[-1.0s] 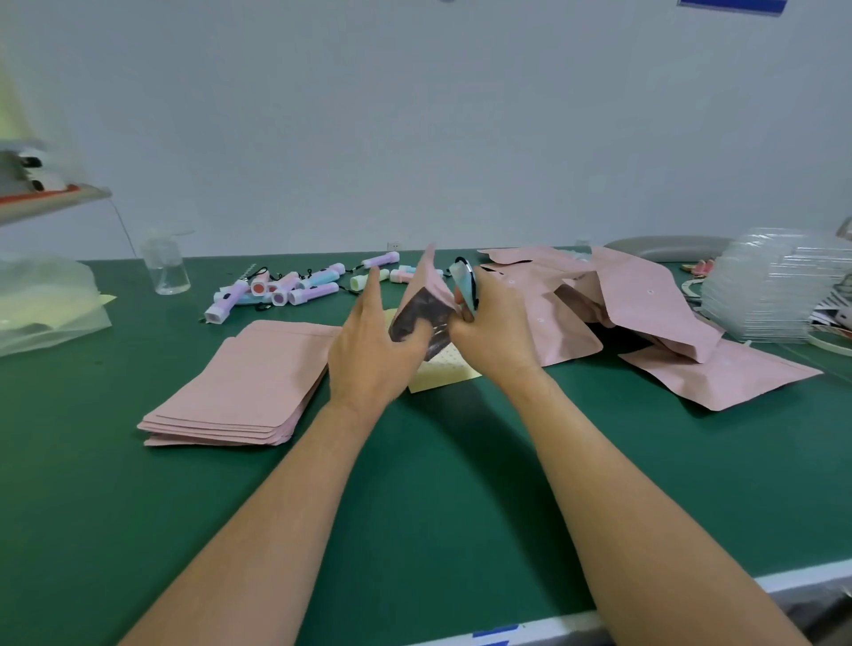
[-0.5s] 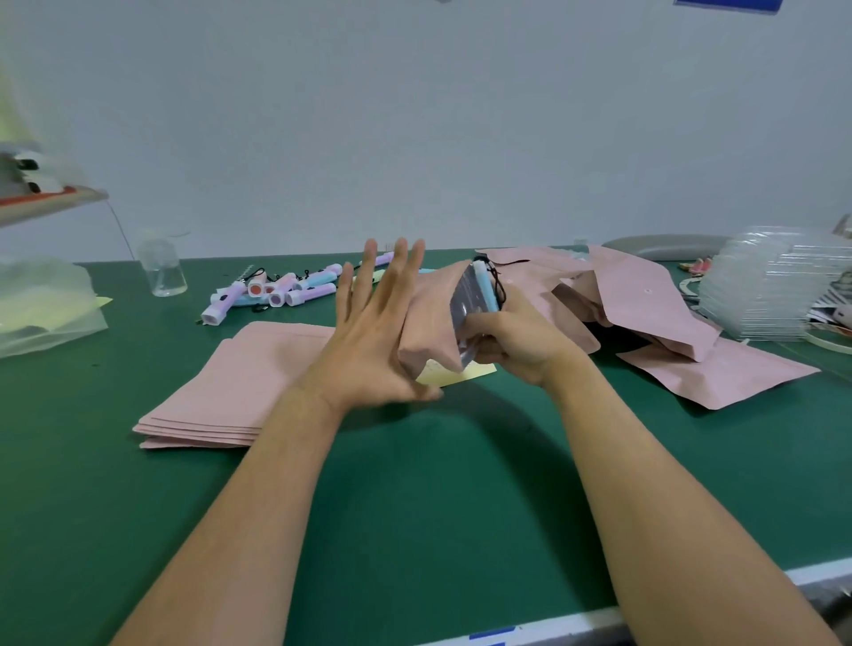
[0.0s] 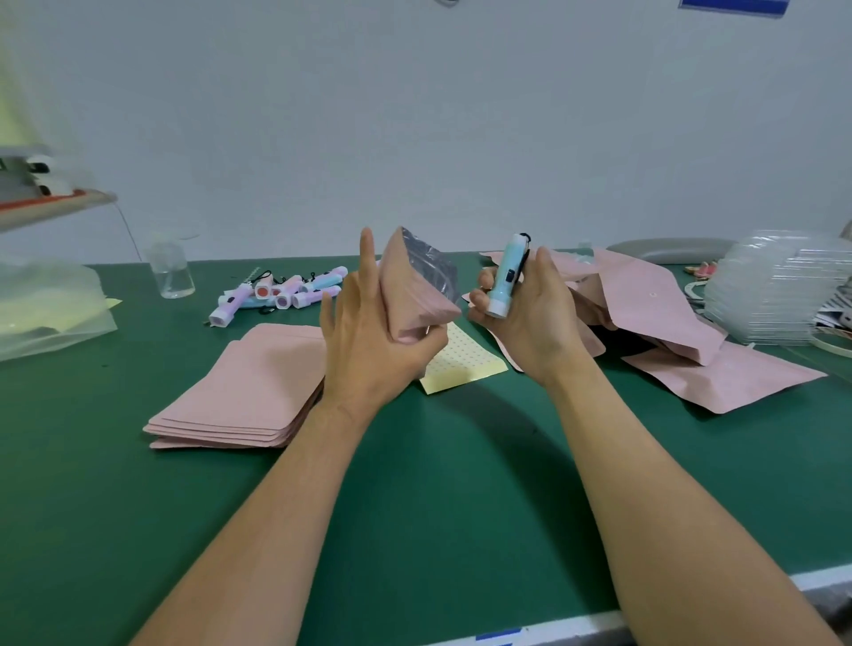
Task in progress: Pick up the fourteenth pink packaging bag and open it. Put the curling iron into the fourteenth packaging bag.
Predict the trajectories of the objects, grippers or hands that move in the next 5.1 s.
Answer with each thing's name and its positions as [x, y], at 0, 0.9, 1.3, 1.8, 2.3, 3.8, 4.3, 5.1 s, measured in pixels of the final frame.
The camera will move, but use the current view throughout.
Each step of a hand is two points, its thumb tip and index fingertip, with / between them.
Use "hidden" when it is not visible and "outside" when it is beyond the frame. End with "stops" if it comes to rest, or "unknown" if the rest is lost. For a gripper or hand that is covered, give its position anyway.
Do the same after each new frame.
pink packaging bag: [414, 296] [422, 313] [424, 314] [423, 315] [418, 311] [398, 299] [413, 320] [434, 400]
light blue mini curling iron: [507, 276] [496, 257] [500, 261] [498, 259] [459, 264] hidden hidden hidden
left hand: [445, 323]/[358, 226] [437, 340]/[366, 268] [441, 341]/[367, 269] [442, 341]/[370, 270] [441, 336]/[362, 268] [440, 301]/[333, 235] [468, 296]/[346, 213] [412, 325]/[410, 348]
right hand: [533, 250]/[501, 268] [522, 229]/[490, 235] [492, 245]/[490, 234] [516, 235]/[491, 244] [465, 259]/[469, 256] [439, 308]/[440, 300] [484, 256]/[478, 273] [463, 324]/[471, 341]

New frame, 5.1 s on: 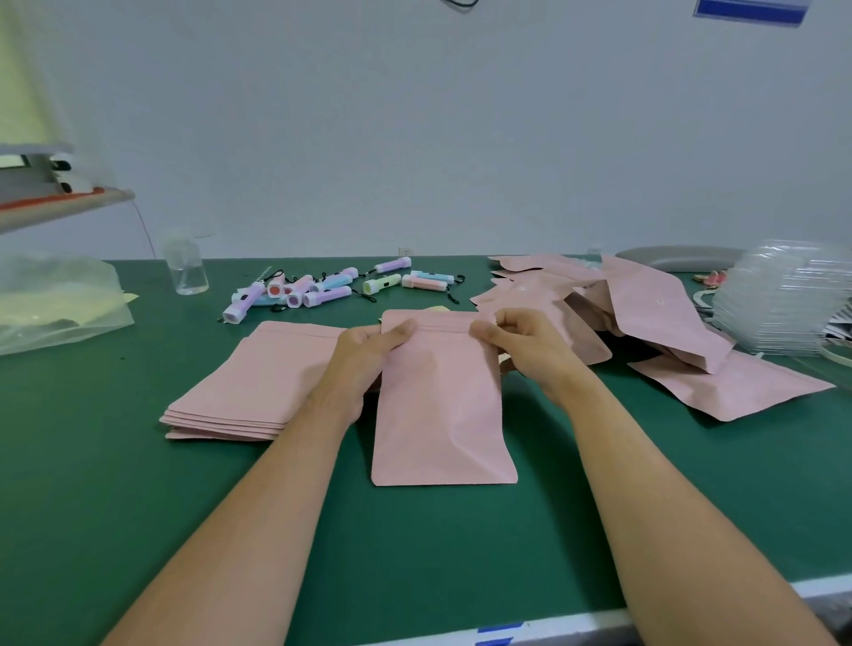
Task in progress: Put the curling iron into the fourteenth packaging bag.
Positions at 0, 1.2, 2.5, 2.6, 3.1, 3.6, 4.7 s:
pink packaging bag: [441, 400] [466, 457] [436, 512] stops
yellow sticker sheet: [438, 309] [438, 309] [435, 345] [435, 343] [427, 345] [428, 344] [417, 341]
left hand: [421, 326]/[418, 348] [440, 372]/[436, 356] [440, 356]/[444, 358] [447, 363]/[446, 347] [439, 363]/[441, 355] [443, 365]/[448, 357] [433, 369]/[429, 351]
right hand: [471, 326]/[478, 343] [459, 369]/[467, 376] [470, 370]/[476, 339] [462, 367]/[467, 343] [449, 364]/[447, 351] [446, 367]/[447, 367] [424, 417]/[448, 405]

